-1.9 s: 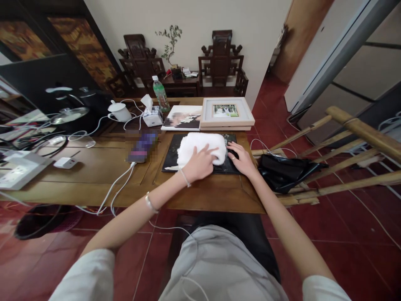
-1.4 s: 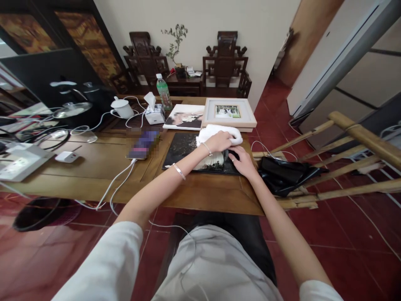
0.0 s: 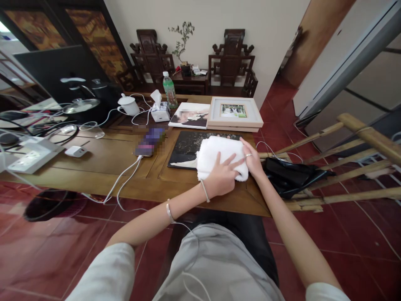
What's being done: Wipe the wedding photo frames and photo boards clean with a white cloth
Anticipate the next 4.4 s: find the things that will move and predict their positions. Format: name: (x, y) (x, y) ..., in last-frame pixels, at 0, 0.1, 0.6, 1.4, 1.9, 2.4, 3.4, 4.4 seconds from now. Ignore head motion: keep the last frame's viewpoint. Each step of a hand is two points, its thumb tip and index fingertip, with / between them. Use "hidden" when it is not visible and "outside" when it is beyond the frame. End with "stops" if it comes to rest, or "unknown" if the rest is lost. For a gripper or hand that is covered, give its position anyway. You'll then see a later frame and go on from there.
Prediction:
folded white cloth: (221, 159) (221, 166) (185, 140) (181, 140) (181, 166) (186, 137) (201, 138) (208, 147)
left hand: (231, 178)/(238, 180) (231, 186)/(237, 189) (191, 151)/(199, 150) (180, 153)/(190, 155) (175, 186)/(187, 190) (187, 147)/(196, 148) (208, 149)/(216, 149) (214, 162)/(221, 161)
right hand: (243, 145)/(239, 139) (243, 145)/(237, 140) (235, 154)/(229, 149) stops

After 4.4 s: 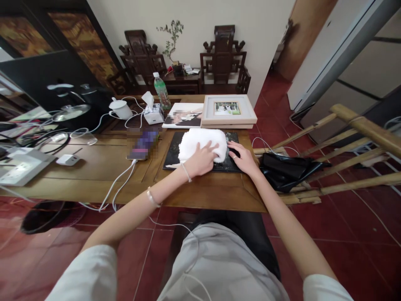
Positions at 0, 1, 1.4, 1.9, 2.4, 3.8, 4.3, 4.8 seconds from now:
folded white cloth: (202, 146) (220, 135) (212, 149) (196, 160) (175, 150) (179, 148) (177, 145) (186, 148)
left hand: (209, 161)/(217, 160) (229, 139)/(231, 145) (218, 166)/(226, 165) (198, 177)/(208, 179) (178, 164)/(187, 165) (178, 160)/(189, 161) (177, 159)/(185, 160) (189, 161)/(198, 163)
right hand: (230, 152)/(224, 146) (230, 152)/(225, 147) (236, 145)/(233, 135) (234, 144)/(229, 141) (230, 151)/(226, 144) stops

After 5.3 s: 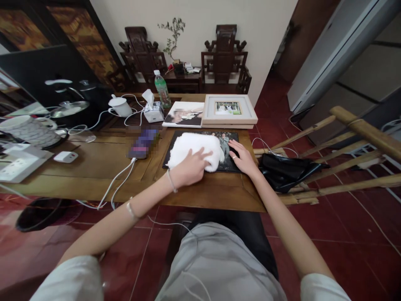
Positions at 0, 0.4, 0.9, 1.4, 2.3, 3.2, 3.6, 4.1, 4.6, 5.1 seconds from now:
folded white cloth: (194, 153) (203, 144) (204, 153) (215, 149) (224, 135) (170, 169) (176, 138) (196, 156) (204, 153) (197, 143)
left hand: (199, 168)/(208, 169) (210, 157)/(217, 157) (212, 169)/(219, 168) (226, 164)/(232, 163) (236, 137)/(239, 139) (171, 186)/(181, 188) (179, 149)/(189, 148) (195, 172)/(207, 173) (208, 168)/(219, 168) (203, 154)/(213, 152)
right hand: (230, 151)/(225, 143) (230, 151)/(225, 143) (230, 152)/(225, 143) (241, 142)/(233, 135) (231, 152)/(226, 145) (231, 152)/(225, 146) (231, 151)/(226, 146) (231, 152)/(225, 147) (231, 153)/(225, 147) (234, 146)/(228, 142)

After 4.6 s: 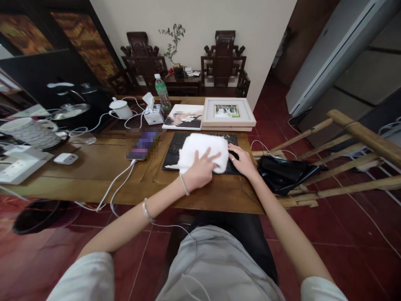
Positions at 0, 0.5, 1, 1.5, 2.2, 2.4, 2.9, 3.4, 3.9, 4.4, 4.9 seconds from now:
folded white cloth: (203, 155) (196, 145) (164, 145) (151, 145) (143, 145) (145, 145) (180, 157) (179, 161) (171, 157) (170, 158) (166, 156)
dark wedding photo board with white back and stand: (204, 154) (204, 154) (204, 154) (206, 153) (204, 134) (206, 105) (228, 144) (223, 151) (210, 154) (208, 155) (205, 155)
left hand: (207, 170)/(218, 170) (202, 157)/(212, 154) (167, 162)/(164, 174) (163, 159)/(159, 162) (157, 159)/(151, 156) (159, 159)/(154, 157) (182, 174)/(187, 179) (186, 176)/(189, 180) (180, 173)/(179, 177) (185, 171)/(183, 176) (173, 164)/(178, 166)
right hand: (230, 155)/(224, 149) (232, 149)/(227, 145) (193, 174)/(193, 152) (186, 167)/(181, 155) (209, 151)/(191, 131) (215, 135)/(212, 105) (236, 147)/(255, 137) (234, 156)/(249, 151) (243, 162)/(247, 160) (243, 161)/(246, 168) (235, 152)/(237, 148)

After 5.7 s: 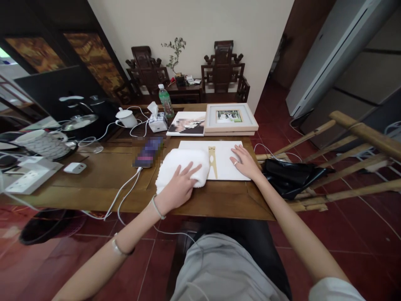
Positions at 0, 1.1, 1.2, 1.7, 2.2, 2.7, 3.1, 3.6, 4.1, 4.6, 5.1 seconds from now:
folded white cloth: (183, 169) (185, 148) (186, 148) (183, 168) (183, 157) (183, 157) (178, 158) (183, 145) (183, 152) (177, 175) (197, 150)
left hand: (189, 185)/(195, 188) (192, 159)/(198, 159) (192, 159)/(198, 159) (187, 185)/(195, 190) (191, 171)/(198, 172) (190, 168)/(196, 170) (186, 171)/(192, 173) (191, 155)/(197, 154) (191, 163)/(197, 164) (182, 193)/(191, 198) (206, 159)/(213, 159)

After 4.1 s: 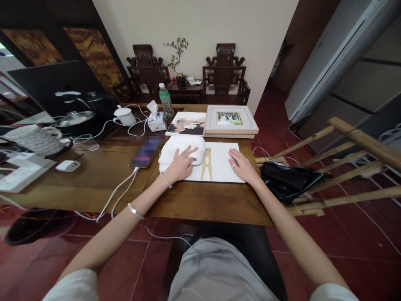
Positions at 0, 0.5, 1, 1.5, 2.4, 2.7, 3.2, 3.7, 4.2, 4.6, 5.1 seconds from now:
folded white cloth: (182, 152) (175, 176) (197, 151) (203, 163) (207, 151) (221, 170) (211, 149) (194, 155) (176, 162) (178, 151) (178, 172)
left hand: (189, 164)/(195, 165) (180, 195)/(188, 200) (205, 161)/(212, 161) (212, 177)/(220, 178) (219, 164)/(225, 162) (235, 189)/(236, 189) (221, 154)/(225, 156) unknown
right hand: (230, 159)/(226, 150) (230, 159)/(226, 150) (230, 160)/(227, 151) (230, 159)/(226, 151) (235, 154)/(231, 146) (239, 150)/(233, 146) (231, 161)/(225, 153) stops

